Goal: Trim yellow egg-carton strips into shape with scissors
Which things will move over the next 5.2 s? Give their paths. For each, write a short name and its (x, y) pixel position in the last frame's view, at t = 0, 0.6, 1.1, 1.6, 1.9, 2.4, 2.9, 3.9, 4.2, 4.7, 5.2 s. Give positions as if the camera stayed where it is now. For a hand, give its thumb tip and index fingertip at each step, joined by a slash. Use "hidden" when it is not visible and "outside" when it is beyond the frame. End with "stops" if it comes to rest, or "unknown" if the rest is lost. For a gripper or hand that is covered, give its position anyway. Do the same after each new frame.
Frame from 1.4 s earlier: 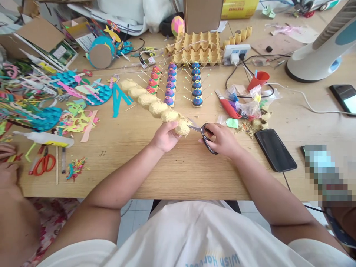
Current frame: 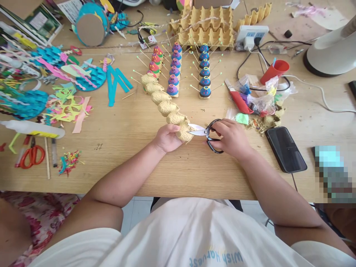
yellow egg-carton strip: (165, 106) (164, 106) (161, 105) (159, 104) (158, 102) (164, 96) (169, 95) (161, 97) (157, 95) (164, 98) (163, 99)
black-handled scissors: (207, 133) (209, 132) (210, 131) (211, 129) (214, 124) (219, 107) (216, 116) stops
left hand: (180, 126)/(183, 120) (182, 126)/(185, 120) (183, 126)/(184, 120) (180, 122)/(182, 117) (183, 123)/(183, 117) (191, 103)/(190, 101) (191, 112)/(193, 106) (193, 114)/(197, 108) (198, 115)/(195, 105) (200, 109)/(202, 106) (194, 107)/(194, 106)
right hand: (204, 136)/(210, 133) (206, 135)/(215, 135) (206, 133)/(217, 135) (208, 130)/(217, 132) (206, 129)/(219, 130) (208, 104)/(213, 112) (204, 120)/(213, 120) (202, 124)/(214, 122) (203, 124)/(213, 121) stops

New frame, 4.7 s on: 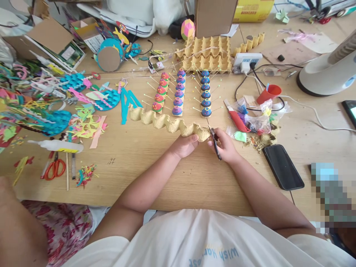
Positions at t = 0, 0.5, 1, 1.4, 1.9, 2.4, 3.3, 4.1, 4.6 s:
yellow egg-carton strip: (170, 125) (169, 124) (163, 121) (163, 118) (163, 117) (163, 115) (161, 113) (159, 111) (162, 112)
left hand: (200, 135)/(203, 129) (196, 132)/(196, 128) (196, 132)/(195, 127) (195, 132)/(192, 127) (195, 134)/(193, 130) (195, 135)/(191, 131) (193, 132)/(190, 124) (191, 130)/(189, 122) (195, 136)/(192, 129)

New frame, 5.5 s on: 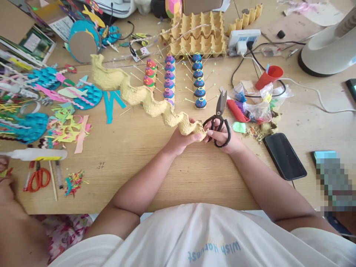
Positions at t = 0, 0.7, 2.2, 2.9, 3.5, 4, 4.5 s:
yellow egg-carton strip: (149, 102) (154, 87) (207, 62) (205, 64) stops
black-handled scissors: (218, 120) (218, 119) (232, 114) stops
red and green egg-carton caterpillar: (150, 76) (150, 76) (148, 84) (148, 85) (142, 85) (141, 84) (140, 82)
left hand: (203, 135)/(195, 125) (202, 133)/(196, 122) (153, 108)/(141, 98) (151, 107)/(142, 98) (146, 106)/(138, 99) (145, 113)/(132, 100) (171, 112)/(170, 98)
right hand: (206, 132)/(207, 128) (206, 133)/(207, 130) (221, 118)/(221, 117) stops

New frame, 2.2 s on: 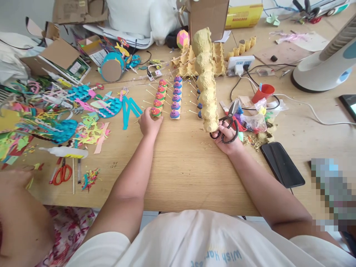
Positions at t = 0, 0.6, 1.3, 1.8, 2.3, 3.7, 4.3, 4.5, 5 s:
purple and pink egg-carton caterpillar: (176, 97) (176, 97) (176, 97) (176, 97) (177, 97) (175, 96) (171, 96) stops
left hand: (161, 118)/(153, 109) (160, 116)/(153, 109) (156, 116)/(149, 110) (154, 121)/(145, 110) (177, 121)/(177, 109) (174, 120)/(175, 114) (171, 118)/(173, 111) stops

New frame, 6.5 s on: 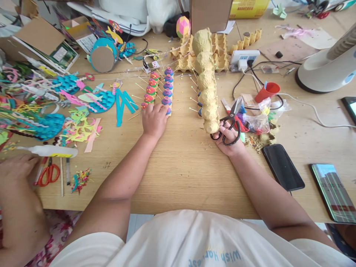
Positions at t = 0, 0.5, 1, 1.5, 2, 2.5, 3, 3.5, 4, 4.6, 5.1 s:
yellow egg-carton strip: (207, 83) (206, 83) (206, 84) (206, 84) (208, 83) (239, 62) (247, 60) (239, 63) (232, 64) (229, 66) (226, 67)
black-handled scissors: (230, 123) (230, 123) (230, 123) (229, 123) (230, 122) (238, 122) (239, 122) (238, 122) (237, 121) stops
dark blue egg-carton caterpillar: (199, 97) (199, 97) (199, 97) (199, 97) (199, 97) (199, 97) (199, 97) (205, 91) (205, 92) (192, 96) (185, 95)
left hand: (168, 116)/(170, 109) (169, 117)/(172, 111) (168, 118)/(169, 111) (164, 118)/(166, 110) (161, 117)/(164, 109) (160, 117)/(162, 108) (182, 119)/(181, 106) (204, 114)/(206, 107) (203, 115)/(204, 112) (190, 122)/(193, 115) (184, 121)/(187, 113)
right hand: (219, 127)/(220, 127) (219, 127)/(220, 126) (219, 128)/(220, 126) (219, 127)/(220, 126) (219, 128)/(222, 126) (229, 124)/(231, 121) (231, 123)/(233, 120) (229, 124)/(230, 123) (228, 125)/(230, 126) (226, 126)/(229, 126) (225, 126)/(227, 124)

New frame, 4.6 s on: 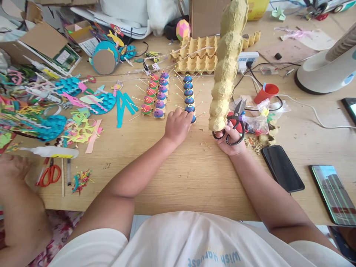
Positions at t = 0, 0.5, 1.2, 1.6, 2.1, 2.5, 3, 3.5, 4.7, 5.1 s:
yellow egg-carton strip: (226, 68) (224, 69) (222, 70) (222, 70) (222, 70) (221, 71) (221, 71) (221, 72) (219, 74) (218, 74)
dark blue egg-carton caterpillar: (189, 98) (183, 97) (179, 95) (178, 95) (178, 95) (176, 94) (174, 94) stops
left hand: (190, 123)/(193, 116) (184, 122)/(186, 115) (176, 120)/(180, 113) (175, 119)/(178, 111) (174, 119)/(176, 112) (173, 118)/(175, 111) (171, 118)/(174, 111) (170, 119)/(173, 109) (167, 125)/(167, 120) (171, 126)/(170, 121)

